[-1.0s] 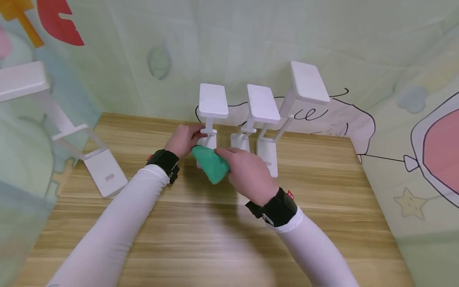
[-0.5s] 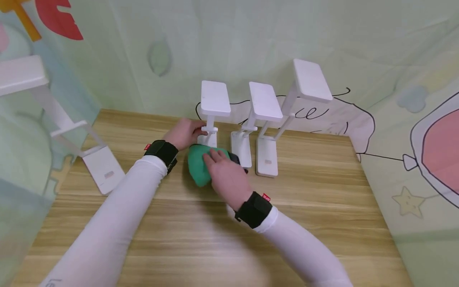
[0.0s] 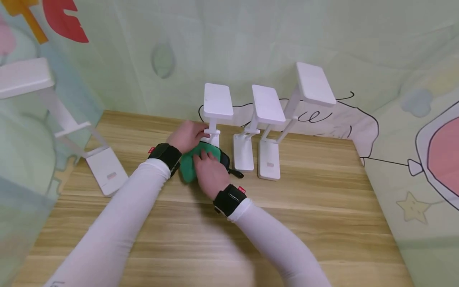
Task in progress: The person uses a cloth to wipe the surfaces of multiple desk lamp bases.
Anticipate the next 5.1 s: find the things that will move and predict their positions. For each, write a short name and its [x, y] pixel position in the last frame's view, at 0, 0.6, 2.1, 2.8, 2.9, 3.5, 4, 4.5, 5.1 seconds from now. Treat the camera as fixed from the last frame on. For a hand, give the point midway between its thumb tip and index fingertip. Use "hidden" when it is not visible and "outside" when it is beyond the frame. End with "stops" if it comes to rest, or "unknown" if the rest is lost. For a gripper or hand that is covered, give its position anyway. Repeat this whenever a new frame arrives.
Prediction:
right hand: [203, 161] [212, 158] [195, 172] [202, 166] [201, 172] [207, 156] [203, 169] [207, 156] [201, 159]

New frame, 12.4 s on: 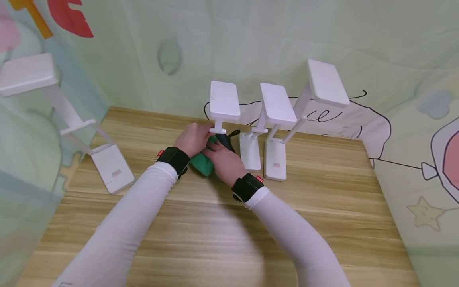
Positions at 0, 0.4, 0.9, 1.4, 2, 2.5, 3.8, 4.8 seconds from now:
right hand: [212, 154] [217, 165] [213, 153] [219, 166] [215, 150] [219, 167] [212, 168] [211, 170]

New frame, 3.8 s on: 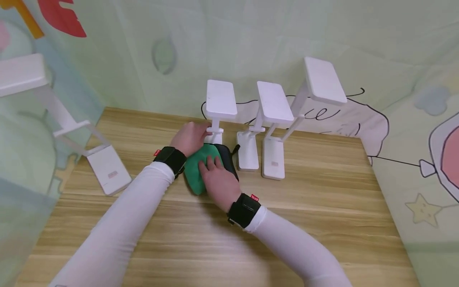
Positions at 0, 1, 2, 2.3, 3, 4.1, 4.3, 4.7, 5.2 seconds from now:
right hand: [210, 168] [209, 170] [204, 167] [207, 155] [208, 170] [211, 167] [208, 162] [212, 155] [207, 166]

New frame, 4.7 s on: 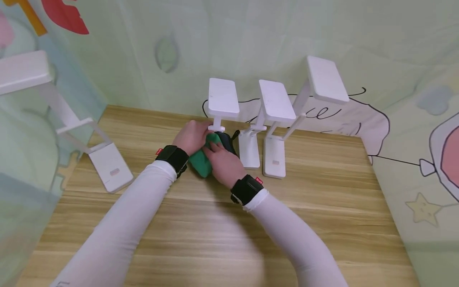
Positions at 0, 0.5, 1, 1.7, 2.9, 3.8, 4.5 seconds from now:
green cleaning cloth: [204, 157] [201, 161] [203, 157] [199, 158] [206, 162] [186, 155] [182, 154]
left hand: [218, 131] [219, 130] [218, 130] [219, 130] [216, 127] [106, 142] [80, 133]
right hand: [213, 153] [209, 165] [212, 152] [208, 156] [219, 164] [204, 153] [200, 152]

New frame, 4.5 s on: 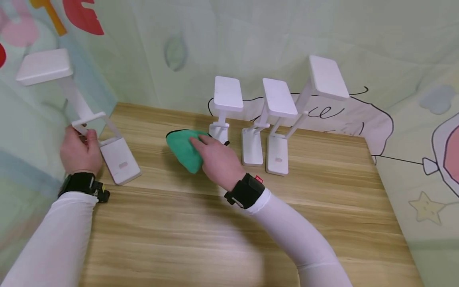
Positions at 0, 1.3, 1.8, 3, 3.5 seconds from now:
green cleaning cloth: [188, 149] [193, 152] [191, 149] [188, 152] [177, 152]
tall white folding desk lamp: [87, 118] [146, 107] [178, 105] [184, 103] [184, 103]
left hand: [92, 128] [149, 119] [178, 116] [185, 114] [185, 113]
right hand: [205, 147] [212, 150] [208, 149] [202, 151] [183, 156]

